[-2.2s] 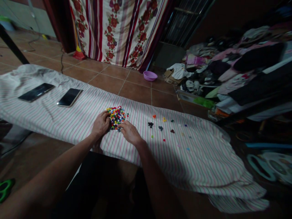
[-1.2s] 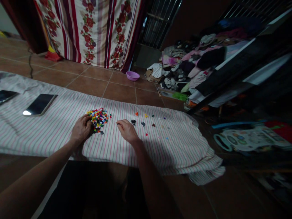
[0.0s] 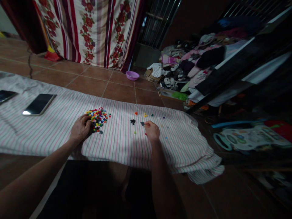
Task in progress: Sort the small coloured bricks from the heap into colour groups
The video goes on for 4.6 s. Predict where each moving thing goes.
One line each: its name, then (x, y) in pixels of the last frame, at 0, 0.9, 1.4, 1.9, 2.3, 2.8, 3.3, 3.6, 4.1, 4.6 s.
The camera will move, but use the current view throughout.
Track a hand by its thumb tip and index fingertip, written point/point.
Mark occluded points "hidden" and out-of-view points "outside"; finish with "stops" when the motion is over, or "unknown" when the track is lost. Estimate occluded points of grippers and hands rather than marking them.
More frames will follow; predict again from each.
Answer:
small grey brick: (102, 132) (102, 132) (102, 131) (103, 129) (124, 118) (148, 120) (145, 123) (145, 123) hidden hidden
right hand: (147, 126)/(144, 125) (119, 125)/(116, 125) (101, 132)/(100, 130) (107, 132)/(102, 131) (126, 121)/(123, 118) (150, 124)/(148, 120) (147, 125)/(145, 123) (148, 125)/(144, 123) (146, 122)/(143, 120) (107, 131)/(105, 129)

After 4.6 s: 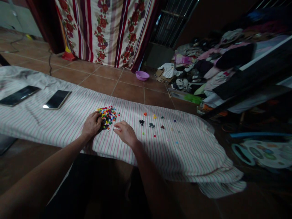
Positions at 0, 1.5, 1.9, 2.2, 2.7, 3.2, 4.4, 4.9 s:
small grey brick: (114, 128) (152, 125) (152, 125) (153, 126) (154, 126) hidden hidden hidden
right hand: (115, 130)/(113, 128) (155, 128)/(152, 126) (153, 127)/(152, 127) (156, 128)/(152, 126) (158, 127)/(154, 125) (154, 121)/(151, 118) (111, 127)/(107, 125) (109, 128)/(108, 126)

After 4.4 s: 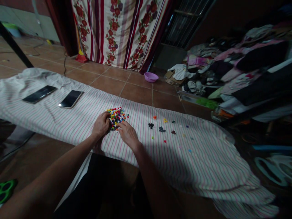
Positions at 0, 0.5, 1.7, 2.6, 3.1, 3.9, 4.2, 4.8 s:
small black brick: hidden hidden (122, 126) (122, 129) (121, 129) (134, 125) (144, 125) (169, 129)
right hand: (120, 129)/(116, 126) (118, 129)/(116, 127) (122, 128)/(122, 126) (124, 131)/(122, 130) (122, 131)/(121, 130) (136, 127)/(133, 124) (144, 127)/(143, 124) (171, 130)/(168, 128)

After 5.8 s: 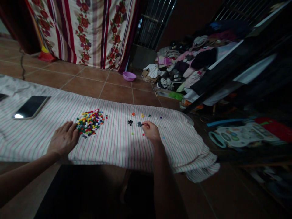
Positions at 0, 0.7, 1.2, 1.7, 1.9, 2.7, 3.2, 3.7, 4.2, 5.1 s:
small black brick: (142, 124) (131, 122) (131, 122) hidden hidden hidden hidden hidden hidden hidden
small black brick: hidden hidden hidden hidden hidden (88, 131) (95, 129) (132, 122) (131, 122) (130, 120)
right hand: (144, 126)/(142, 125) (132, 125)/(131, 122) (132, 126)/(133, 121) (131, 125)/(130, 121) (130, 122)/(130, 119) (90, 134)/(88, 134) (98, 129)/(94, 129) (134, 124)/(131, 123) (133, 125)/(130, 122) (131, 122)/(129, 119)

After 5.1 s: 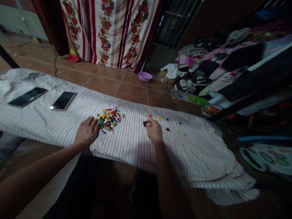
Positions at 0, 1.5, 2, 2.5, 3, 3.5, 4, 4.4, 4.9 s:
small grey brick: hidden (113, 124) (135, 122) (156, 121) (161, 124) (160, 126) (158, 128) hidden hidden
right hand: (148, 124)/(145, 121) (114, 125)/(112, 126) unknown

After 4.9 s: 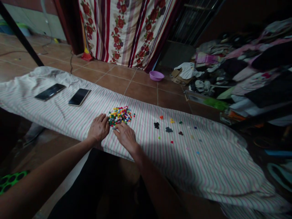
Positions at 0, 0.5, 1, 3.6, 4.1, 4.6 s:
small grey brick: (114, 128) (117, 126) (125, 129) (169, 128) stops
right hand: (114, 131)/(115, 129) (118, 129)/(116, 128) (126, 132)/(124, 130) (173, 133)/(167, 125) (173, 132)/(168, 123) (180, 135)/(174, 131)

